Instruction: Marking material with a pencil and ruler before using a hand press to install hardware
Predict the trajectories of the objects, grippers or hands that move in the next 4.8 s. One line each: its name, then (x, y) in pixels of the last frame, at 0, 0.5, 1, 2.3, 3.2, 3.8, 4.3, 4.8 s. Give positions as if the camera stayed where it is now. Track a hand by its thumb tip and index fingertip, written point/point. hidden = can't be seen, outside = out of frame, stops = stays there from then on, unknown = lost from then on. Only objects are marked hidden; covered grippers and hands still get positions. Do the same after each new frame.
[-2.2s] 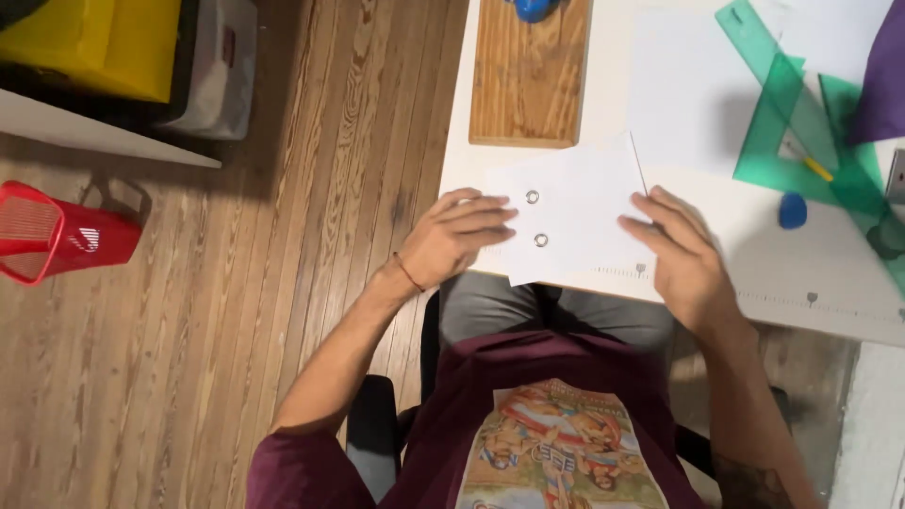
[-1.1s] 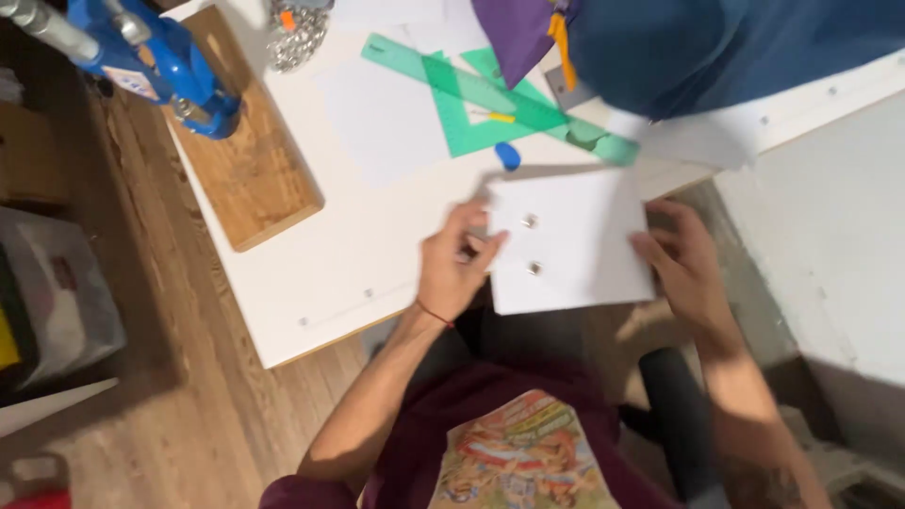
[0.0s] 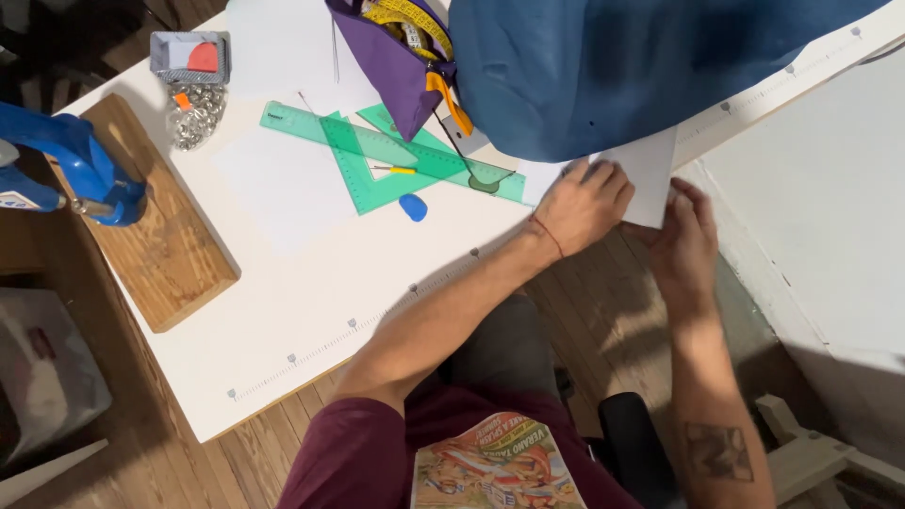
white sheet with two metal eyelets: (622, 173) (619, 173) (622, 182) (588, 174) (569, 178) stops
left hand: (624, 196)/(618, 190) (607, 174)/(587, 185) (608, 195)/(595, 201) (642, 243)/(646, 166) (541, 337)/(547, 308) (231, 349)/(220, 334) (310, 283)/(293, 252) (218, 257)/(199, 236)
right hand: (680, 197)/(676, 181) (655, 198)/(679, 165) (649, 174)/(640, 180) (659, 186)/(670, 157) (640, 178)/(676, 142) (280, 181)/(281, 169) (269, 163)/(253, 134) (211, 168)/(211, 178)

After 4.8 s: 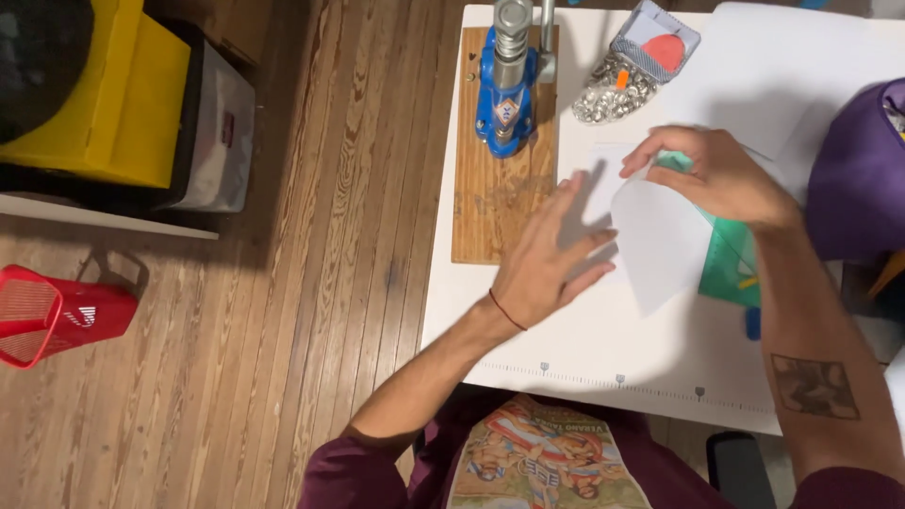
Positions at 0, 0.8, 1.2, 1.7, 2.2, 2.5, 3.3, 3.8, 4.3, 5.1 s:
plain white sheet: (658, 238) (508, 243) (504, 241) (600, 320) (550, 336) (541, 330) (538, 326) (540, 327) stops
long green ruler: (749, 247) (749, 247) (749, 247) (776, 278) (770, 354) (754, 411) (742, 392) (736, 387) (725, 388) (698, 382)
blue tailor's chalk: (754, 324) (754, 324) (754, 324) (754, 324) (754, 324) (754, 324) (755, 328) (731, 311) (599, 341) (596, 344)
left hand: (613, 265)/(610, 236) (475, 246)/(475, 208) (479, 240)/(466, 214) (589, 382)/(589, 350) (563, 396)/(564, 373) (604, 420)/(596, 394) (603, 404)/(605, 377) (605, 406)/(605, 377) (600, 402)/(611, 382) (589, 397)/(605, 376)
right hand: (640, 171)/(628, 177) (781, 299)/(783, 271) (753, 304)/(762, 307) (760, 279)/(772, 256) (739, 330)/(735, 349) (690, 388)/(698, 408) (744, 333)/(762, 315) (722, 311)/(725, 295) (594, 347)/(589, 334) (588, 349)/(591, 348)

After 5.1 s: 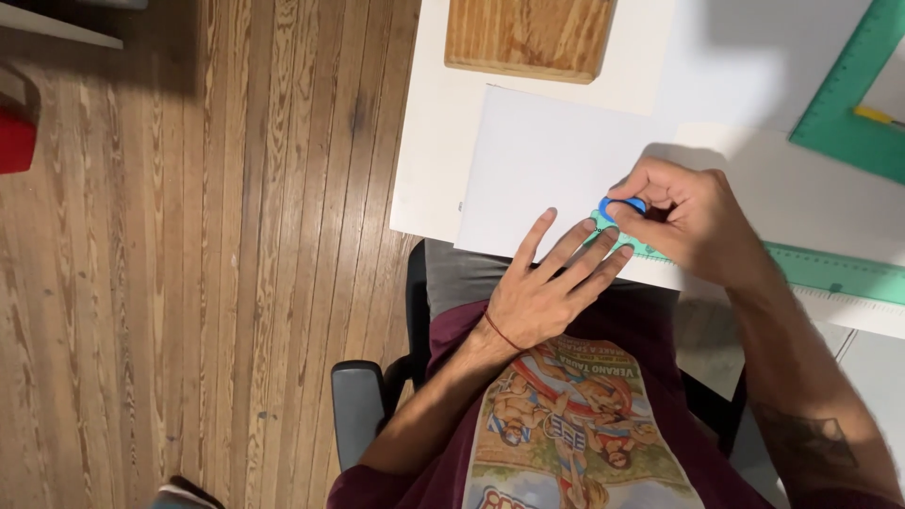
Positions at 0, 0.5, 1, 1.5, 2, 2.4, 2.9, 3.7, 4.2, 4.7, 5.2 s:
plain white sheet: (554, 178) (556, 180) (561, 184) (657, 178) (689, 146) stops
long green ruler: (785, 266) (794, 270) (778, 271) (773, 281) (794, 253) (752, 257) (740, 251) stops
blue tailor's chalk: (622, 208) (626, 208) (733, 275) (697, 314) (746, 293) (761, 298) (751, 288) (756, 290) (754, 291) (761, 288) (781, 297)
left hand: (601, 273)/(627, 249) (604, 276)/(628, 252) (575, 284)/(562, 220) (614, 226)/(628, 201) (678, 278)/(654, 250) (627, 315)/(639, 250) (629, 312)/(635, 248) (622, 306)/(631, 249) (622, 306)/(629, 249) (621, 304)/(628, 248) (627, 298)/(633, 248)
right hand: (611, 214)/(615, 212) (614, 214)/(618, 211) (732, 291)/(717, 251) (693, 324)/(683, 307) (743, 290)/(735, 282) (766, 302)/(760, 301) (749, 298)/(751, 291) (753, 298)/(755, 290) (747, 300)/(749, 286) (765, 295)/(762, 289) (782, 305)/(776, 294)

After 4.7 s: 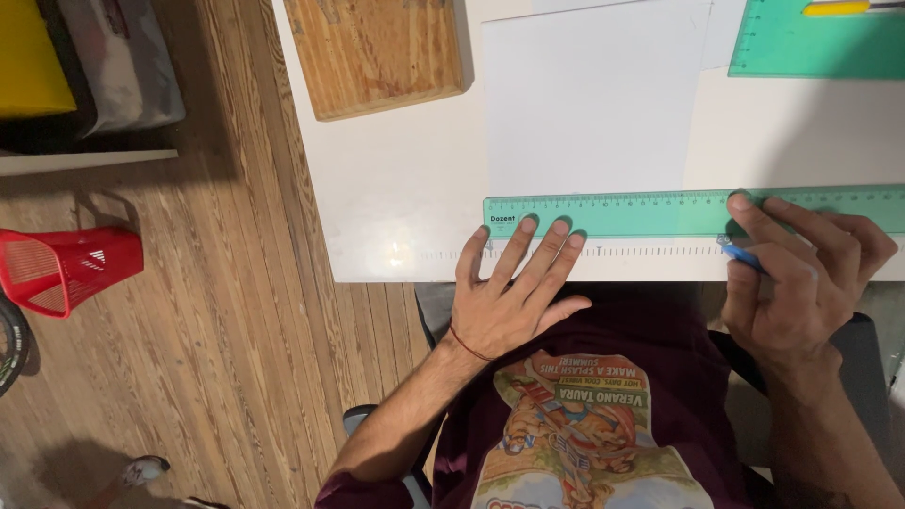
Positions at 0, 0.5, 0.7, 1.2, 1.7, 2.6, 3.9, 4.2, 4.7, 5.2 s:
long green ruler: (707, 212) (710, 213) (710, 213) (712, 212) (702, 211) (692, 218) (697, 218) (705, 216) (680, 222) (671, 218)
blue tailor's chalk: (741, 254) (771, 261) (744, 209) (657, 182) (649, 187) (641, 179) (651, 164) (608, 155) (560, 177) (559, 180)
left hand: (598, 298)/(578, 239) (595, 292)/(578, 238) (593, 289)/(578, 236) (598, 287)/(583, 235) (593, 283)/(581, 234) (561, 265)/(579, 231) (553, 265)/(579, 231) stops
right hand: (742, 263)/(747, 254) (767, 272)/(770, 256) (728, 226)/(750, 186) (643, 190)/(633, 180) (644, 193)/(631, 182) (631, 190)/(619, 181) (634, 175)/(624, 169) (596, 176)/(586, 157) (548, 190)/(542, 179) (548, 187)/(545, 180)

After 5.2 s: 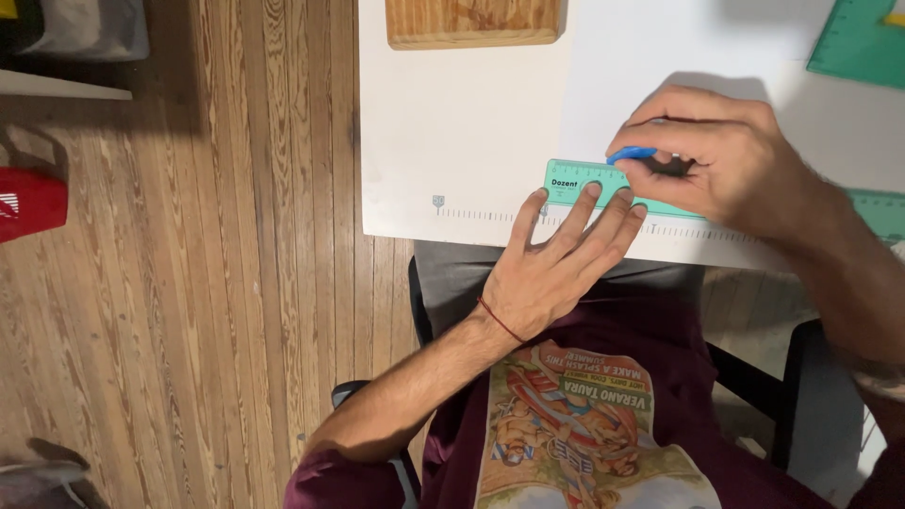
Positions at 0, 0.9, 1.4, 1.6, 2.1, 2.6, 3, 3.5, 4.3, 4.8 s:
plain white sheet: (665, 78) (665, 78) (665, 78) (665, 78) (659, 117) (642, 148) (626, 164) (624, 166) (624, 166) (628, 152)
long green ruler: (742, 202) (753, 200) (755, 201) (762, 201) (811, 224) (889, 172) (861, 158) (892, 160) outside outside
blue tailor's chalk: (632, 154) (634, 152) (682, 121) (792, 116) (840, 276) outside outside outside outside outside
yellow-handled seam ripper: (895, 18) (895, 18) (895, 18) (895, 18) (895, 18) (895, 18) (895, 18) (895, 18) outside (713, 193)
left hand: (604, 244)/(637, 210) (607, 244)/(639, 206) (605, 242)/(641, 208) (603, 240)/(642, 209) (618, 263)/(668, 236) (633, 280)/(674, 256) (627, 314)/(652, 226) (716, 137)/(771, 80) outside (591, 251)/(541, 258)
right hand: (618, 160)/(616, 153) (621, 163)/(614, 151) (663, 132)/(653, 132) (773, 126)/(762, 117) (832, 282)/(829, 271) outside/(902, 189) outside outside outside (691, 208)/(691, 188)

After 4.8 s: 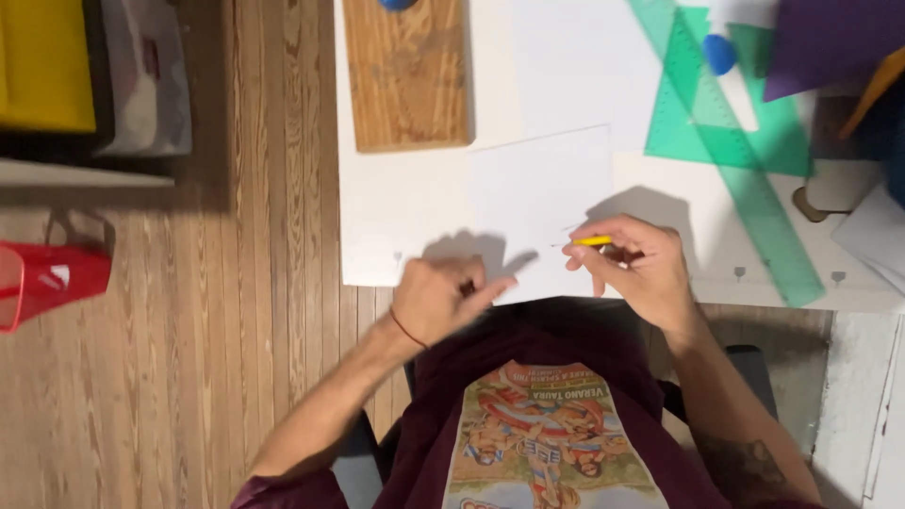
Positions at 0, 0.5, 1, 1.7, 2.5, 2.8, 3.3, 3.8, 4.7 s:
yellow-handled seam ripper: (590, 242) (555, 265) (562, 261) (554, 256) (547, 260) (543, 261) (542, 263) (554, 261) (613, 261)
left hand: (510, 289)/(476, 297) (526, 299)/(512, 322) (522, 278)/(510, 240) (519, 281)/(507, 239) (524, 278)/(506, 240) (524, 276)/(507, 240) (524, 277)/(507, 242) (524, 280)/(507, 241) (580, 272)/(564, 224)
right hand: (573, 253)/(572, 239) (548, 269)/(540, 257) (552, 268)/(544, 258) (558, 272)/(545, 251) (554, 272)/(543, 251) (549, 274)/(537, 254) (546, 274)/(537, 255) (556, 278)/(552, 258) (610, 263)/(607, 256)

